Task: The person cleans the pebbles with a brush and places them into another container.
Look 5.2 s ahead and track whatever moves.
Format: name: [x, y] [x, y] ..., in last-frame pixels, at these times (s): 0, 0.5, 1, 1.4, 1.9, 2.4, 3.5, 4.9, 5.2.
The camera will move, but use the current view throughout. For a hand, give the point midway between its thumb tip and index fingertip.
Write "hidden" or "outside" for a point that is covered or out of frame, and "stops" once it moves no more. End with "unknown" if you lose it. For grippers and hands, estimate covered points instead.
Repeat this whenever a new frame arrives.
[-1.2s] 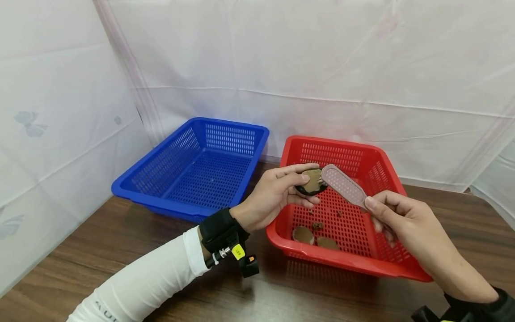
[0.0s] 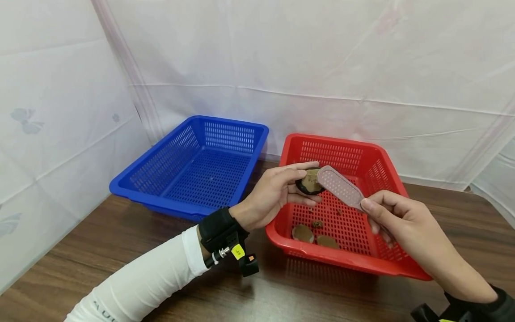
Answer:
pink cleaning brush: [352, 196] [358, 193] [370, 182] [352, 197] [358, 194] [361, 190] [360, 190] [363, 188] [357, 193]
black pebble: [311, 182] [313, 184] [315, 183] [311, 182] [314, 183] [315, 183] [319, 178] [320, 176] [342, 210]
right hand: [359, 211] [364, 206] [373, 200] [360, 212] [363, 207] [368, 203] [366, 203] [368, 201] [363, 208]

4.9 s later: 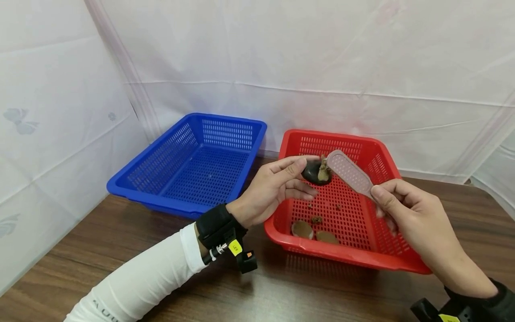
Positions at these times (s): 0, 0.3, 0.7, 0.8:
black pebble: [317, 173] [340, 207] stops
left hand: [305, 161] [309, 173] [311, 176] [314, 181]

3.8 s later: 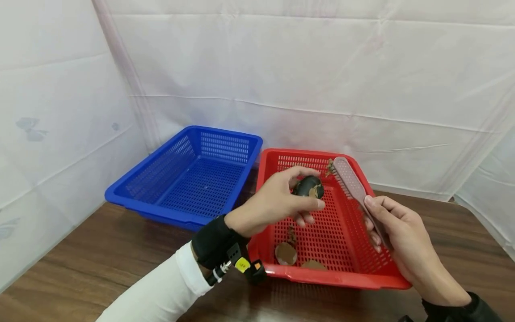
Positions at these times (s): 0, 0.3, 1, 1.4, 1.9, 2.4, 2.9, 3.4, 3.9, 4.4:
pink cleaning brush: [359, 192] [354, 196] [345, 209] [343, 210] [339, 214] [354, 200] [346, 208] [344, 211] [348, 205] [352, 200]
black pebble: [309, 189] [304, 193] [305, 200] [303, 200] [302, 200] [305, 198] [303, 197] [299, 190] [303, 192] [304, 195]
red plastic basket: [323, 219] [334, 216] stops
left hand: [314, 188] [309, 190] [302, 190] [301, 189] [300, 189] [298, 189] [298, 186] [293, 180] [299, 183] [297, 185]
right hand: [361, 209] [356, 212] [351, 224] [349, 222] [346, 226] [355, 218] [353, 223] [354, 223] [355, 217] [358, 214]

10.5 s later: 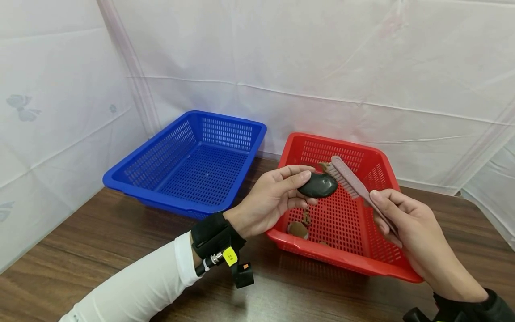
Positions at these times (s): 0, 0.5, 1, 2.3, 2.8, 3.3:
pink cleaning brush: [361, 191] [363, 190] [365, 191] [364, 189] [375, 188] [375, 188]
black pebble: [318, 185] [317, 184] [318, 180] [313, 184] [316, 185] [306, 174]
left hand: [304, 174] [307, 180] [305, 175] [304, 173] [308, 173] [299, 160]

